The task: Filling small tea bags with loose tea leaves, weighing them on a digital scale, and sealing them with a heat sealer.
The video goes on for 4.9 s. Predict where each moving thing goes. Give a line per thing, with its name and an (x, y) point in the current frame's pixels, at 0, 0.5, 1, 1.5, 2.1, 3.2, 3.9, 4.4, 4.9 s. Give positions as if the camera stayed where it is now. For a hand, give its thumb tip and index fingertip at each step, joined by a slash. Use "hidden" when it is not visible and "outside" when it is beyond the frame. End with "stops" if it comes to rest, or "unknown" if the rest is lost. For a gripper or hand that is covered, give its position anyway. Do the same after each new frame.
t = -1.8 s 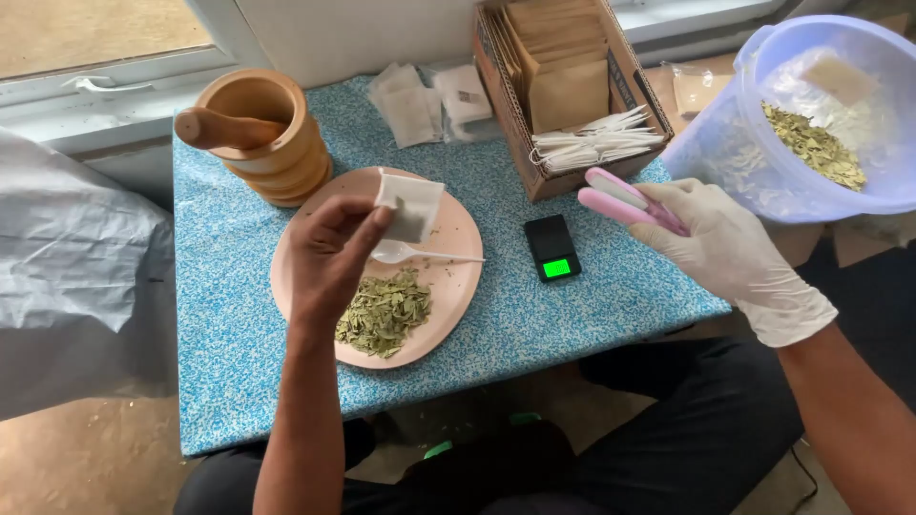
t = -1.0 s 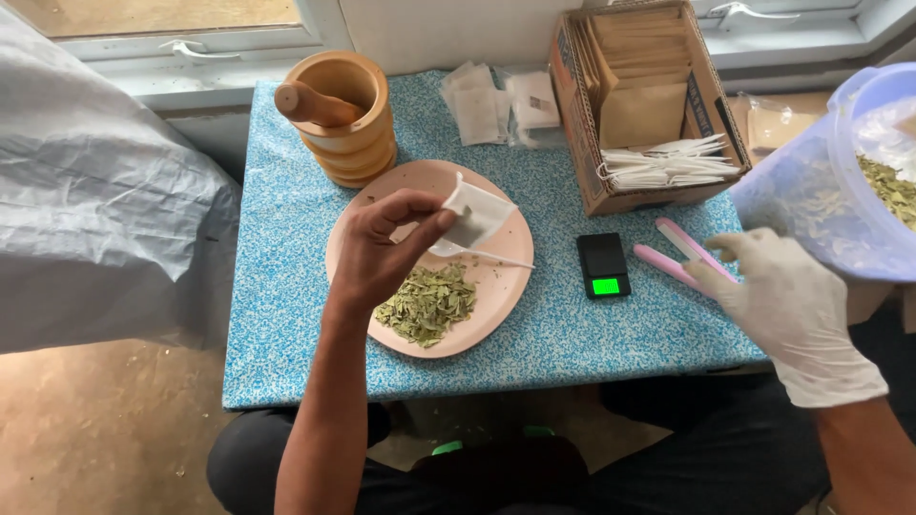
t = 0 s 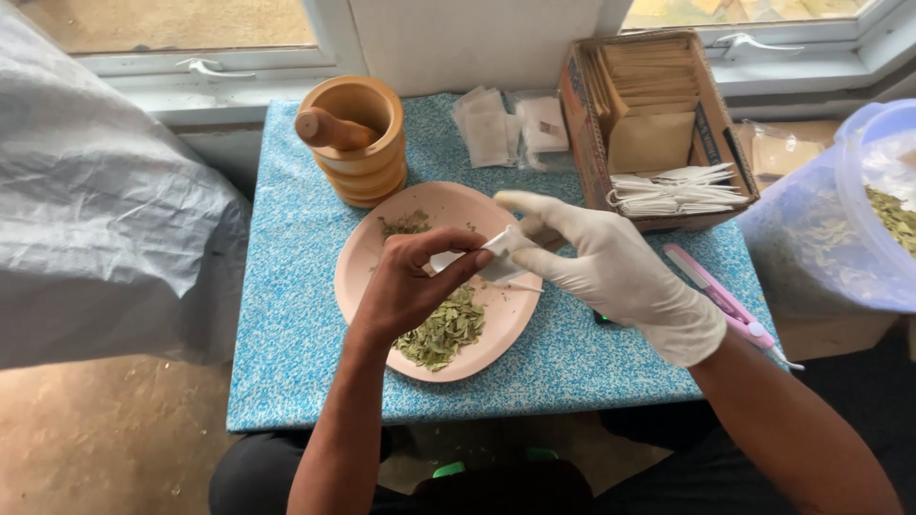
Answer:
small white tea bag: (502, 253) (648, 123) (672, 171) hidden hidden hidden hidden hidden hidden
small white tea bag: hidden hidden hidden hidden hidden hidden hidden (518, 121) (494, 261)
left hand: (489, 260)/(489, 252) (422, 220)/(427, 202) (402, 224)/(408, 215) (398, 224)/(403, 216) (387, 223)/(391, 219) (328, 209)/(342, 221) (289, 210)/(312, 219) (280, 217)/(297, 220) (480, 271)/(470, 233)
right hand: (511, 254)/(497, 193) (679, 109)/(657, 114) (683, 172)/(668, 164) (656, 167)/(670, 182) (675, 180)/(670, 191) (529, 218)/(511, 209) (494, 167)/(493, 149) (512, 112)/(508, 113) (501, 240)/(484, 189)

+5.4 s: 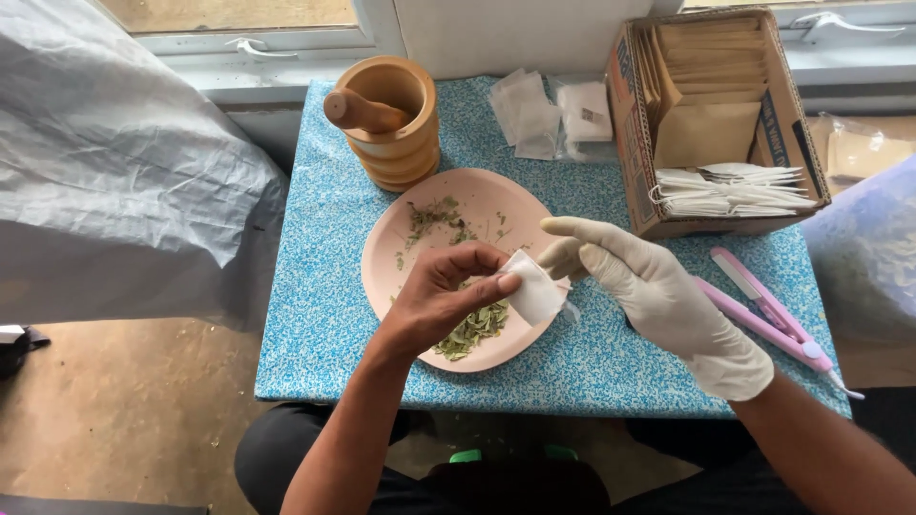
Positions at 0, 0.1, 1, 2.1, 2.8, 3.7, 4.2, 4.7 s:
small white tea bag: (532, 289) (530, 290) (539, 296) (529, 279) (429, 247) (391, 239) (401, 245) (421, 262)
white plastic spoon: (499, 263) (499, 263) (499, 263) (499, 263) (499, 263) (548, 266) (499, 290) (525, 260)
left hand: (519, 285)/(520, 278) (520, 283)/(524, 281) (523, 288)/(552, 268) (523, 285)/(484, 189) (443, 271)/(429, 215) (412, 249)/(392, 209) (421, 255)/(403, 214) (441, 275)/(431, 228)
right hand: (576, 248)/(537, 221) (588, 256)/(553, 219) (550, 288)/(543, 290) (555, 287)/(551, 288) (539, 242)/(532, 227) (596, 246)/(577, 253) (523, 277)/(520, 283) (553, 246)/(544, 251)

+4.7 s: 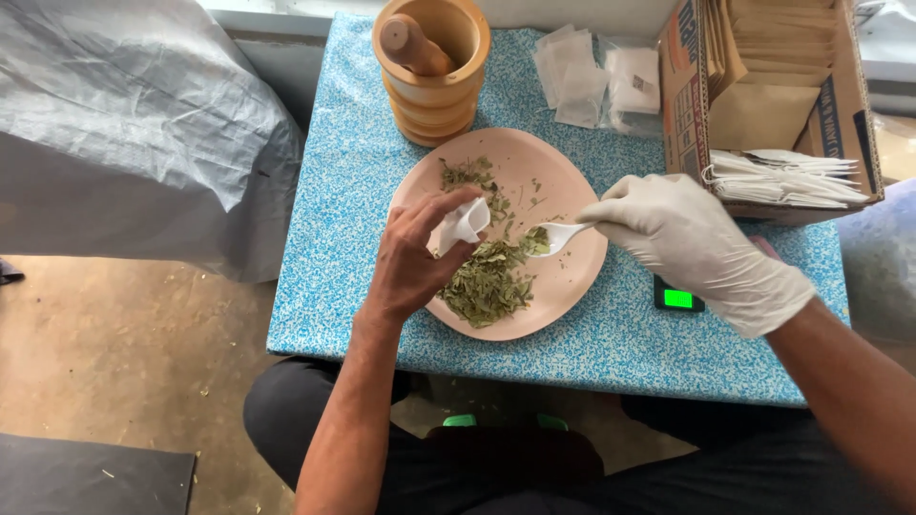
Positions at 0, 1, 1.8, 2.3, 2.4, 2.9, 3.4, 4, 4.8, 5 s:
small white tea bag: (462, 225) (482, 239) (421, 218) (429, 221) (430, 223) (452, 236) (473, 248) (480, 255) (409, 215) (410, 216)
white plastic spoon: (570, 232) (511, 221) (558, 206) (525, 249) (529, 243) (559, 225) (545, 226) (509, 230) (533, 193) (521, 195)
left hand: (479, 240)/(478, 189) (491, 265)/(492, 201) (445, 233)/(429, 183) (453, 238)/(437, 187) (453, 240)/(437, 187) (476, 259)/(463, 206) (490, 275)/(489, 219) (498, 284)/(495, 225) (438, 236)/(412, 181) (441, 237)/(415, 182)
right hand: (599, 220)/(587, 225) (566, 185)/(560, 207) (596, 189)/(591, 204) (543, 238)/(532, 243) (552, 231)/(536, 236) (580, 220)/(563, 213) (577, 220)/(549, 218) (562, 203)/(545, 215) (561, 177)/(550, 172) (548, 179)/(544, 186)

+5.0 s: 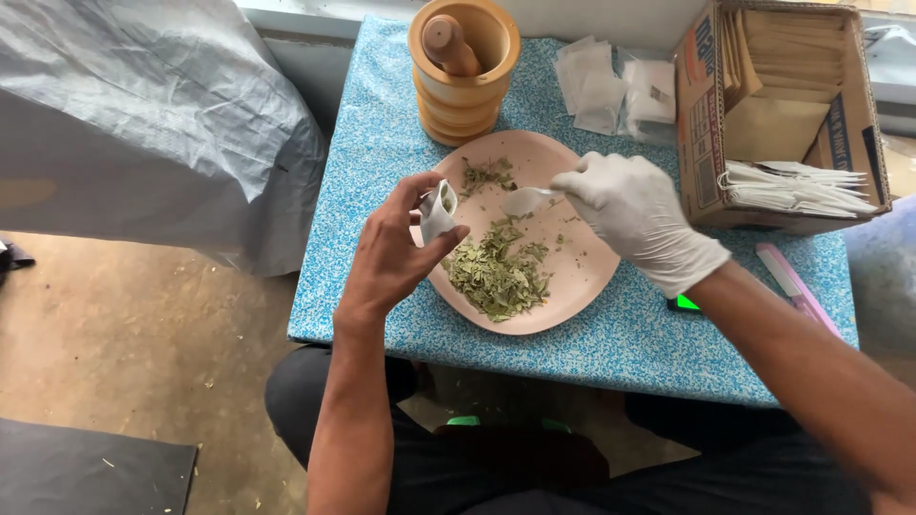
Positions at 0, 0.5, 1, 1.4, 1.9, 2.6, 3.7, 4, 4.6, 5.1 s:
small white tea bag: (438, 212) (448, 215) (476, 228) (487, 235) (498, 237) (473, 213) (522, 209) (519, 201) (525, 207) (673, 223)
white plastic spoon: (544, 196) (538, 241) (571, 211) (552, 210) (530, 219) (545, 235) (547, 251) stops
left hand: (466, 233)/(444, 179) (479, 238)/(457, 181) (493, 255)/(486, 193) (507, 261)/(498, 203) (505, 264)/(505, 206) (502, 229)/(472, 181) (499, 222)/(503, 189) (499, 215)/(497, 189) (504, 215)/(505, 206) (512, 234)/(492, 163)
right hand: (570, 182)/(565, 189) (557, 228)/(545, 230) (603, 197)/(582, 199) (580, 195)/(553, 202) (582, 183)/(583, 207) (570, 241)/(567, 227) (552, 188)/(545, 184) (542, 202)/(543, 187) (533, 206)/(540, 200) (699, 214)/(684, 217)

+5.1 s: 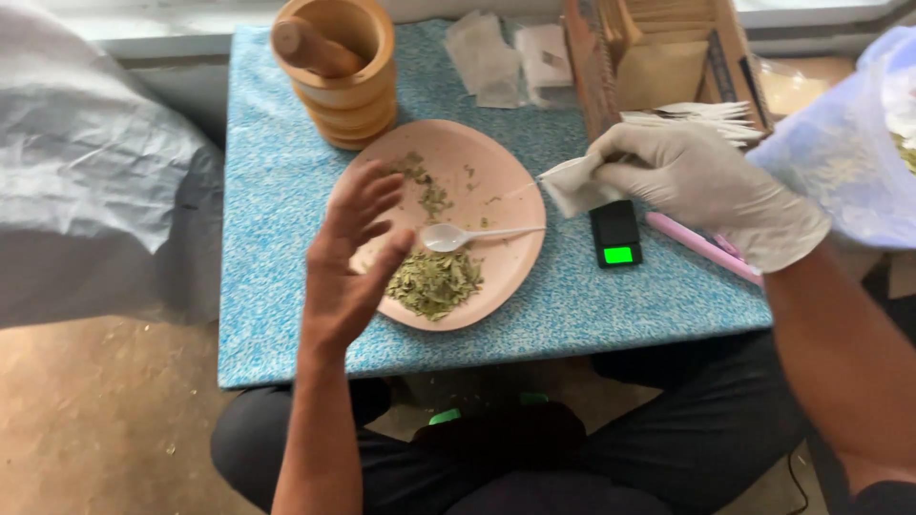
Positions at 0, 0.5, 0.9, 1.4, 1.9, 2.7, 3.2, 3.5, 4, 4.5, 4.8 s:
small white tea bag: (578, 186) (608, 231) (608, 231) (608, 231) (608, 231) (597, 227) (620, 228) (598, 229) (612, 214) (623, 223) (633, 224)
left hand: (414, 234)/(378, 164) (392, 227)/(361, 167) (358, 218)/(328, 169) (315, 203)/(310, 183) (305, 202)/(309, 190) (306, 203)/(311, 191) stops
right hand: (597, 173)/(586, 178) (629, 184)/(609, 178) (695, 174)/(667, 161) (494, 342)/(489, 340) (614, 273)/(601, 267) (590, 236)/(616, 233) (664, 222)/(660, 201) (586, 275)/(609, 230) (623, 210)/(628, 205) (614, 207)/(600, 203) (652, 192)/(619, 184)

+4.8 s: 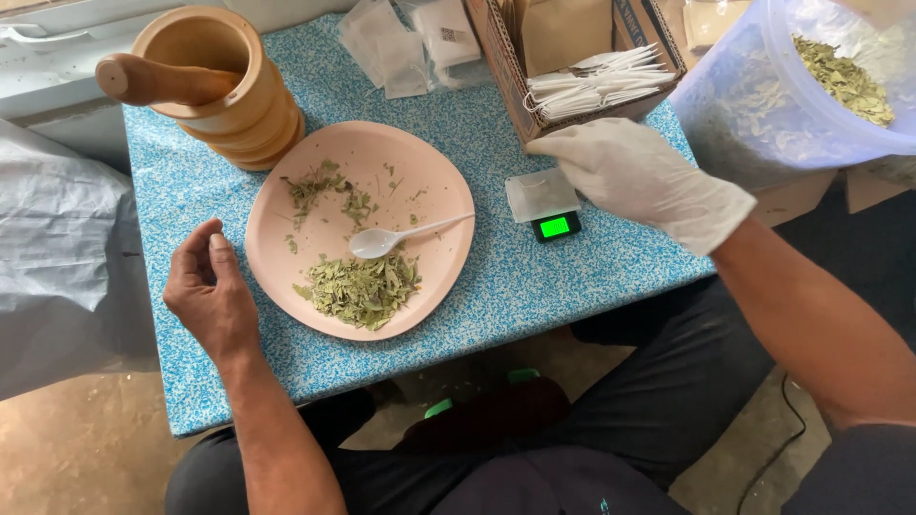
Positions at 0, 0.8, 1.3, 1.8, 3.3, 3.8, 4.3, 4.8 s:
small white tea bag: (542, 195) (542, 195) (542, 195) (523, 195) (542, 189) (526, 189) (531, 159) (356, 213)
left hand: (213, 238)/(214, 222) (213, 237)/(214, 222) (212, 237)/(214, 222) (208, 238)/(209, 220) (217, 237)/(217, 222) (211, 239)/(214, 222) (162, 246)/(158, 220) (320, 232)/(340, 195)
right hand: (559, 157)/(528, 153) (639, 128)/(625, 119) (609, 139)/(604, 130) (522, 232)/(526, 202) (651, 164)/(646, 154) (519, 233)/(534, 196) (548, 146)/(543, 133) (364, 195)/(370, 179)

